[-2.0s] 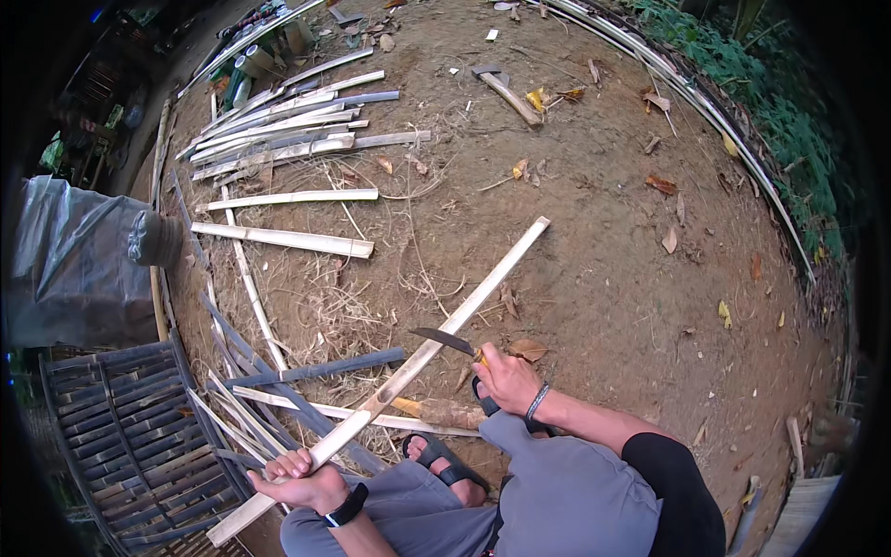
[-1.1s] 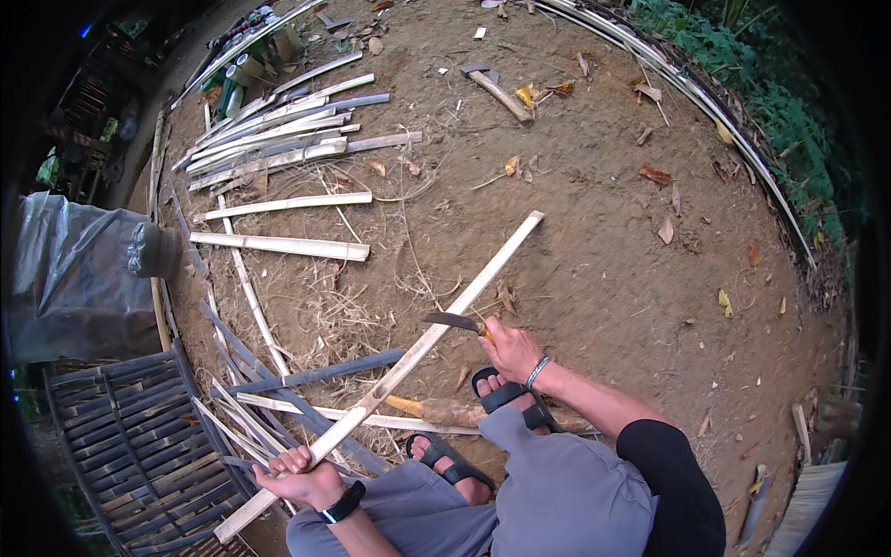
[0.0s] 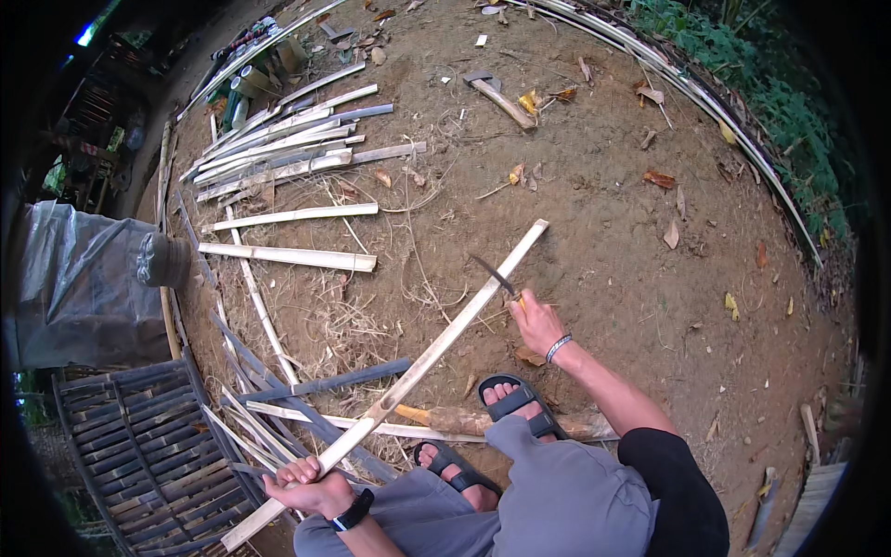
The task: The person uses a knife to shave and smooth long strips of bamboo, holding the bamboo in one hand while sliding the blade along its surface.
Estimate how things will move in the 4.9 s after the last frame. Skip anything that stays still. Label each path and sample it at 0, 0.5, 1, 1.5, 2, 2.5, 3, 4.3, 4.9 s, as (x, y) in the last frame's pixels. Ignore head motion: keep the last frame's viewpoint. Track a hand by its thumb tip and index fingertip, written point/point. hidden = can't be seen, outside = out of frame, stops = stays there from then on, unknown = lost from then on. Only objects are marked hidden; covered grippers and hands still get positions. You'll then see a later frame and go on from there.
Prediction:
curved knife with yellow handle: (505, 284) (477, 329) (502, 300) (526, 268) (495, 298) (479, 328) (524, 268) (549, 237) (525, 255)
right hand: (514, 305)/(524, 304) (492, 345)/(503, 338) (509, 315)/(520, 312) (532, 287)/(542, 286) (506, 318)/(516, 313) (495, 340)/(504, 331) (526, 293)/(535, 291) (549, 247)/(556, 257) (529, 265)/(540, 273)

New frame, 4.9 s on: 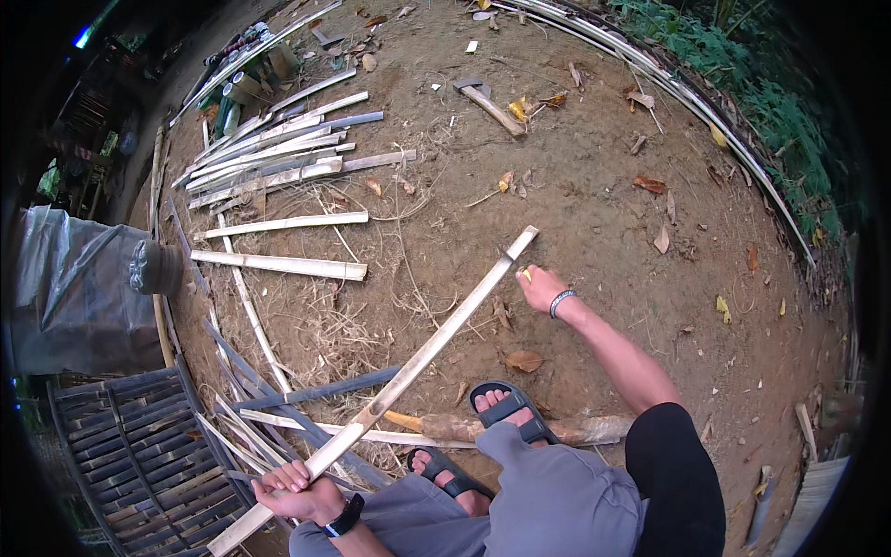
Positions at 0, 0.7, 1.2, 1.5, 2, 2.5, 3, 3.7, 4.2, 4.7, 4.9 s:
long split bamboo strip: (386, 397) (398, 399) (389, 404) (389, 404) (405, 397) (399, 397) (371, 430) (213, 397) (274, 286) (217, 460) (223, 458)
curved knife with yellow handle: (515, 263) (491, 312) (460, 354) (483, 323) (552, 248) (519, 256) (538, 245) outside hidden hidden hidden
left hand: (250, 482)/(277, 489) (244, 526)/(298, 534) (247, 529)/(300, 537) (249, 534)/(308, 543) (249, 532)/(311, 547) (245, 523)/(304, 540) (247, 519)/(303, 532) outside (190, 539)/(206, 540) outside/(207, 551) outside/(202, 553)
right hand: (519, 273)/(530, 281) (500, 327)/(514, 327) (477, 367)/(492, 366) (494, 339)/(506, 341) (551, 263)/(562, 278) (529, 267)/(540, 278) (536, 256)/(547, 271) (459, 26)/(481, 51) outside unknown

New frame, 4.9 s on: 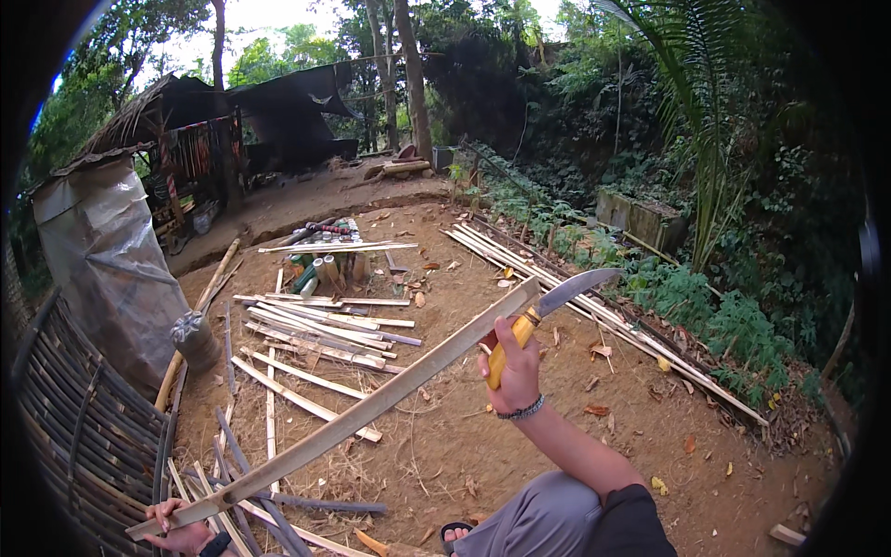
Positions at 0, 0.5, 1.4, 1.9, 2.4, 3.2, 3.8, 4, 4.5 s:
long split bamboo strip: (369, 408) (304, 451) (364, 516) (377, 516) (376, 519) (370, 508) (318, 461) (328, 464) (396, 478)
curved knife with yellow handle: (539, 309) (456, 373) (514, 522) (498, 514) (510, 510) (503, 506) (437, 424) (446, 423) (489, 426)
left hand: (143, 528)/(150, 513) (194, 485)/(223, 471) (350, 506)/(381, 518) (382, 507)/(407, 516) (383, 510)/(408, 523) (382, 490)/(408, 509) (337, 445)/(368, 431) (307, 465)/(339, 426) (264, 480)/(293, 497)
right hand: (501, 320)/(505, 328) (426, 383)/(427, 389) (516, 532)/(524, 535) (505, 526)/(512, 530) (511, 519)/(520, 521) (502, 515)/(511, 515) (452, 447)/(460, 420) (461, 441)/(469, 417) (493, 444)/(505, 430)

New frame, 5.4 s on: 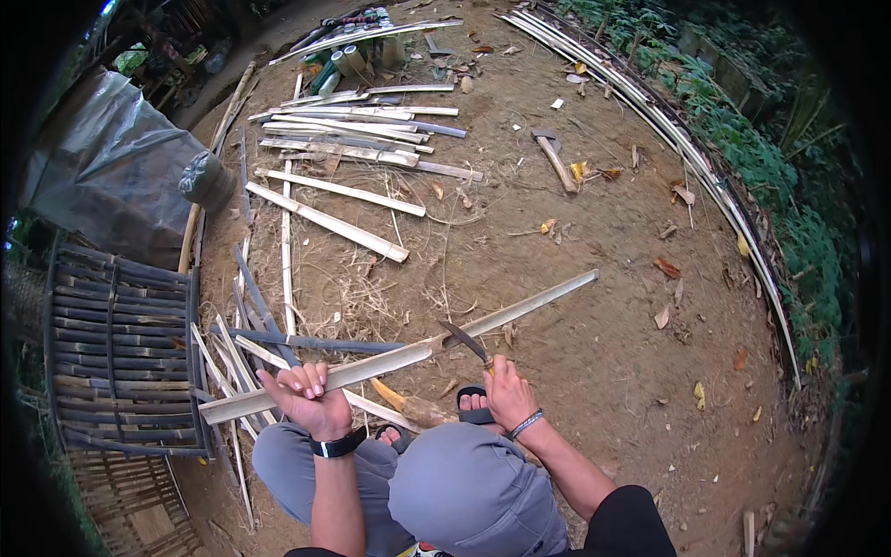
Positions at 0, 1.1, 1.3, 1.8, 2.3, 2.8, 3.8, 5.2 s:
curved knife with yellow handle: (477, 350) (493, 342) (483, 346) (487, 348) (489, 345) (501, 338) (526, 311) (560, 309)
right hand: (478, 380)/(490, 368) (487, 369)/(499, 367) (483, 369)/(495, 365) (489, 368)/(501, 362) (497, 363)/(508, 356) (506, 356)/(517, 353) (520, 331)/(531, 327) (547, 327)/(557, 327)

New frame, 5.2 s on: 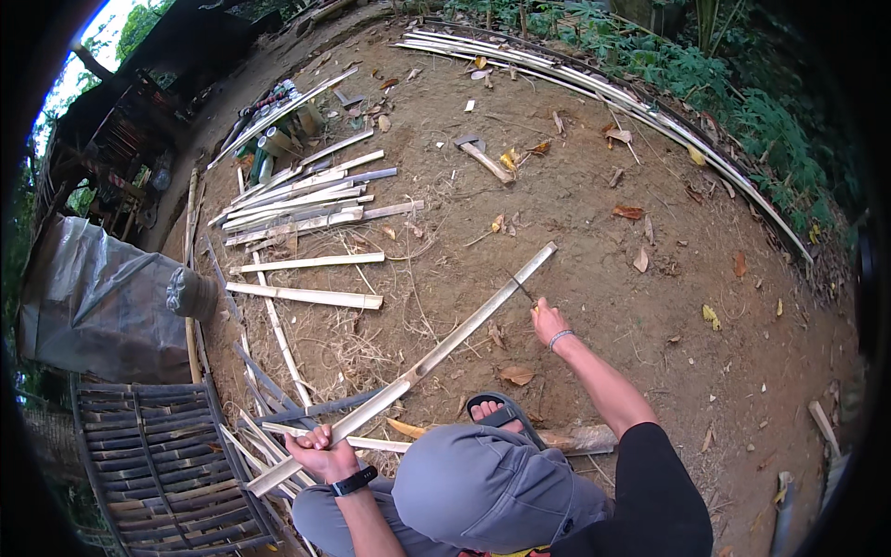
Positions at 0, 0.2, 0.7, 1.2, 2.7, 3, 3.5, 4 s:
long split bamboo strip: (415, 373) (402, 380) (406, 378) (408, 378) (413, 375) (405, 402) stops
curved knife with yellow handle: (529, 297) (498, 316) (507, 309) (513, 307) (538, 287) (500, 338) (508, 315) (511, 310)
left hand: (280, 442)/(303, 452) (279, 442)/(301, 453) (278, 443)/(301, 454) (280, 442)/(301, 453) (281, 441)/(300, 452) (267, 479)/(286, 493) stops
right hand: (524, 318)/(533, 314) (516, 324)/(525, 318) (517, 322)/(526, 316) (515, 324)/(524, 320) (534, 306)/(544, 303) (513, 350)/(523, 346) (520, 327)/(529, 323) (518, 326)/(526, 322)

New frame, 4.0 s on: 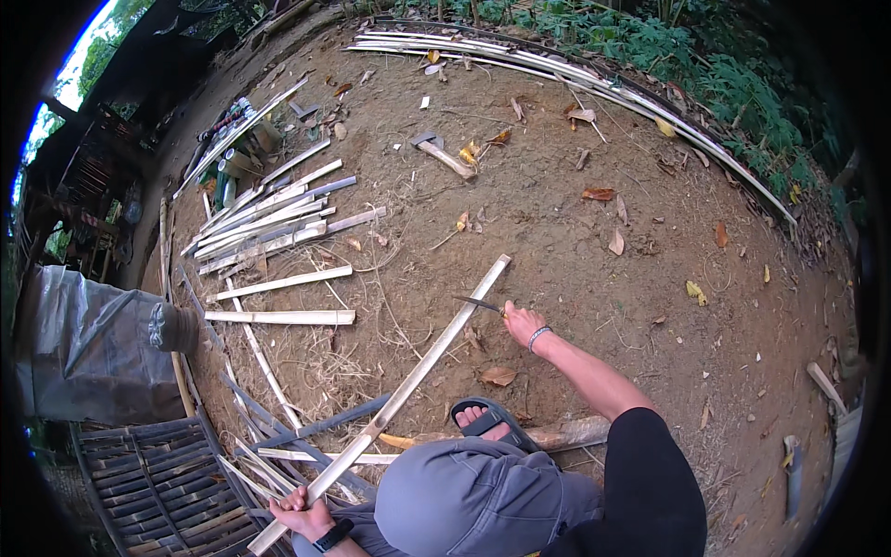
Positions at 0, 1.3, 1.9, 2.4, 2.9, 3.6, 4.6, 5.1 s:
long split bamboo strip: (388, 411) (381, 417) (388, 412) (382, 417) (379, 421) (379, 408) (370, 417) (369, 417)
curved knife with yellow handle: (491, 308) (488, 314) (504, 301) (488, 302) (503, 286) (485, 312) (456, 346) (436, 388)
right hand: (500, 324)/(509, 318) (505, 321)/(514, 316) (512, 309)/(520, 307) (501, 308)/(511, 306) (509, 302)/(520, 299) (479, 341)/(492, 336) (464, 362)/(476, 352) (448, 397)/(459, 386)

